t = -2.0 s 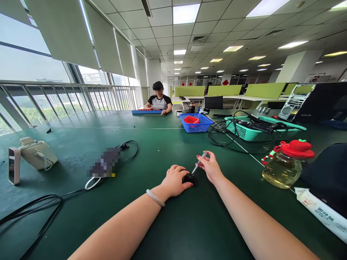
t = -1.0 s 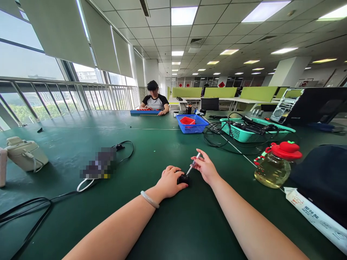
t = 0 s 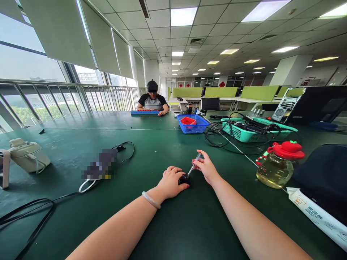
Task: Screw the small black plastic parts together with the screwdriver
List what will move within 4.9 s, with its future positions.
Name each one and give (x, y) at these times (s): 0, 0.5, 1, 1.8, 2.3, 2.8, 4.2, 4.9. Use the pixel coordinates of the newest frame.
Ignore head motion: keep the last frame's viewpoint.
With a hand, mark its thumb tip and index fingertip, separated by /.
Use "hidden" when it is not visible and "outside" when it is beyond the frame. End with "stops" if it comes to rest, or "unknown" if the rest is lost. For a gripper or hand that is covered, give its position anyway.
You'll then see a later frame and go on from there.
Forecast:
slim silver screwdriver: (195, 164) (194, 166) (193, 164) (188, 166) (196, 160) (185, 165) (192, 162) (196, 161)
black plastic housing: (184, 180) (184, 181) (183, 180) (184, 180) (181, 173) (179, 173) (183, 170) (180, 175)
left hand: (189, 186)/(187, 176) (189, 187)/(187, 177) (189, 187)/(187, 177) (187, 185)/(187, 177) (180, 178)/(181, 168) (180, 177)/(182, 170) (180, 173)/(184, 163) (177, 170)/(179, 169)
right hand: (192, 160)/(197, 151) (190, 159)/(195, 150) (190, 158)/(195, 149) (185, 163)/(188, 152) (193, 159)/(198, 149) (185, 167)/(180, 161) (193, 159)/(195, 152) (195, 158)/(199, 151)

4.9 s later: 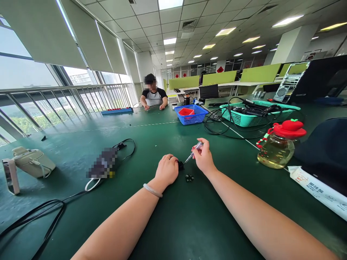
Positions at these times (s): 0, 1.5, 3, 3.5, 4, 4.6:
slim silver screwdriver: (195, 151) (204, 153) stops
black plastic housing: (179, 165) hidden (91, 204) stops
small black insert with metal contacts: (189, 178) hidden (89, 187) (80, 190) (79, 194) hidden
left hand: (176, 161)/(179, 160) (107, 197)/(109, 192) (91, 190)/(92, 177) (80, 187)/(86, 184) (88, 188)/(88, 185) (93, 192)/(96, 191)
right hand: (193, 148)/(196, 141) (207, 149)/(211, 140) (205, 148)/(209, 140) stops

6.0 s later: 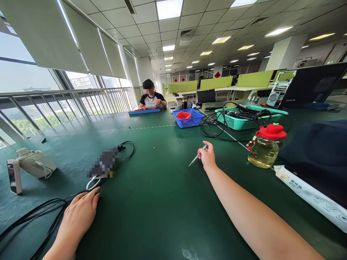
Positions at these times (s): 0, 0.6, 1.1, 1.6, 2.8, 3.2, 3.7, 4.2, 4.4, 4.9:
slim silver screwdriver: (198, 155) (198, 155) (198, 156) (198, 156) (199, 156) (198, 156) (196, 155) (193, 155) (190, 154) (192, 152)
black plastic housing: (94, 201) (94, 201) (94, 201) (94, 197) (93, 199) (93, 201) (118, 186) (179, 163) stops
left hand: (98, 193)/(98, 187) (87, 200)/(83, 204) (81, 191)/(83, 193) (98, 198)/(96, 191) (94, 203)/(91, 190) (96, 200)/(92, 190) (121, 188)/(121, 180) (180, 166)/(181, 161) (179, 168)/(180, 159) (179, 169)/(178, 163)
right hand: (200, 150)/(203, 142) (199, 150)/(202, 142) (200, 150)/(203, 142) (199, 150)/(203, 142) (199, 150)/(203, 142) (199, 149)/(203, 142) (196, 148)/(200, 142) (193, 146)/(195, 146) (189, 147)/(192, 145) (191, 144)/(194, 145)

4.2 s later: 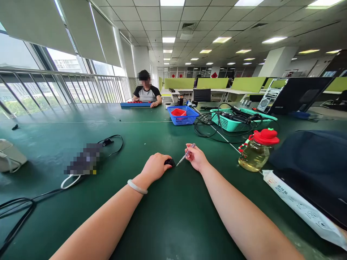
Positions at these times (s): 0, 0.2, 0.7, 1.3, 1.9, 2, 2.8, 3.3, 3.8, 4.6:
slim silver screwdriver: (185, 155) (182, 154) (185, 151) (182, 152) (179, 149) (180, 150) (182, 150) (182, 151) (183, 154) (183, 154)
right hand: (186, 146)/(188, 145) (182, 147)/(185, 145) (184, 144)/(187, 144) (181, 146)/(185, 142) (179, 145)/(183, 134) (180, 144)/(184, 133) (182, 144)/(188, 133) (182, 144)/(190, 136) (183, 146)/(190, 140) (182, 147)/(189, 141)

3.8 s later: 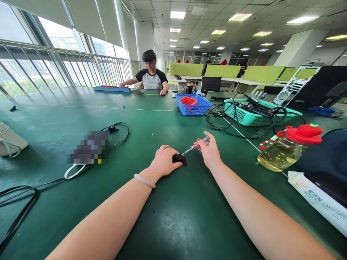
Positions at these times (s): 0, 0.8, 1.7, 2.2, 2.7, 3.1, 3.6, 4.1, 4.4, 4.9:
slim silver screwdriver: (195, 146) (196, 146) (195, 147) (195, 146) (196, 152) (196, 146) (193, 143) (195, 143) (200, 140) (185, 148)
right hand: (197, 137)/(204, 132) (197, 139)/(203, 133) (197, 138)/(202, 132) (198, 139)/(202, 133) (197, 140)/(198, 132) (196, 140)/(200, 132) (190, 142)/(191, 132) (197, 138)/(200, 131) (203, 138)/(208, 129) (186, 148)/(183, 139)

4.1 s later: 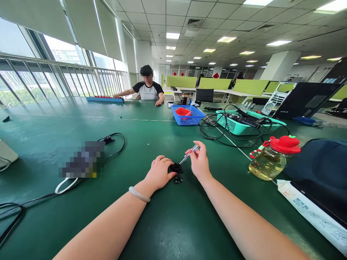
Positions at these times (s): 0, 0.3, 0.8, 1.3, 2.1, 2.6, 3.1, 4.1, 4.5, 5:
slim silver screwdriver: (189, 154) (193, 151) (179, 159) (186, 157) (199, 154) (195, 156) (194, 156) (193, 161) (190, 163) (188, 164)
black plastic housing: (175, 168) (175, 168) (173, 169) (175, 168) (175, 168) (175, 168) (175, 168) (177, 175) (176, 173) (175, 174)
left hand: (175, 173)/(175, 165) (175, 173)/(174, 165) (175, 174)/(174, 165) (175, 172)/(174, 165) (168, 162)/(168, 155) (167, 164)/(164, 161) (167, 167)/(165, 161) (186, 183)/(182, 164) (182, 181)/(182, 164) (183, 182)/(180, 166)
right hand: (191, 149)/(193, 142) (196, 149)/(200, 140) (180, 159)/(177, 150) (184, 156)/(183, 147) (204, 147)/(211, 144) (200, 147)/(206, 143) (199, 147)/(204, 143) (197, 151)/(199, 145) (191, 153)/(191, 147) (189, 154)/(188, 148)

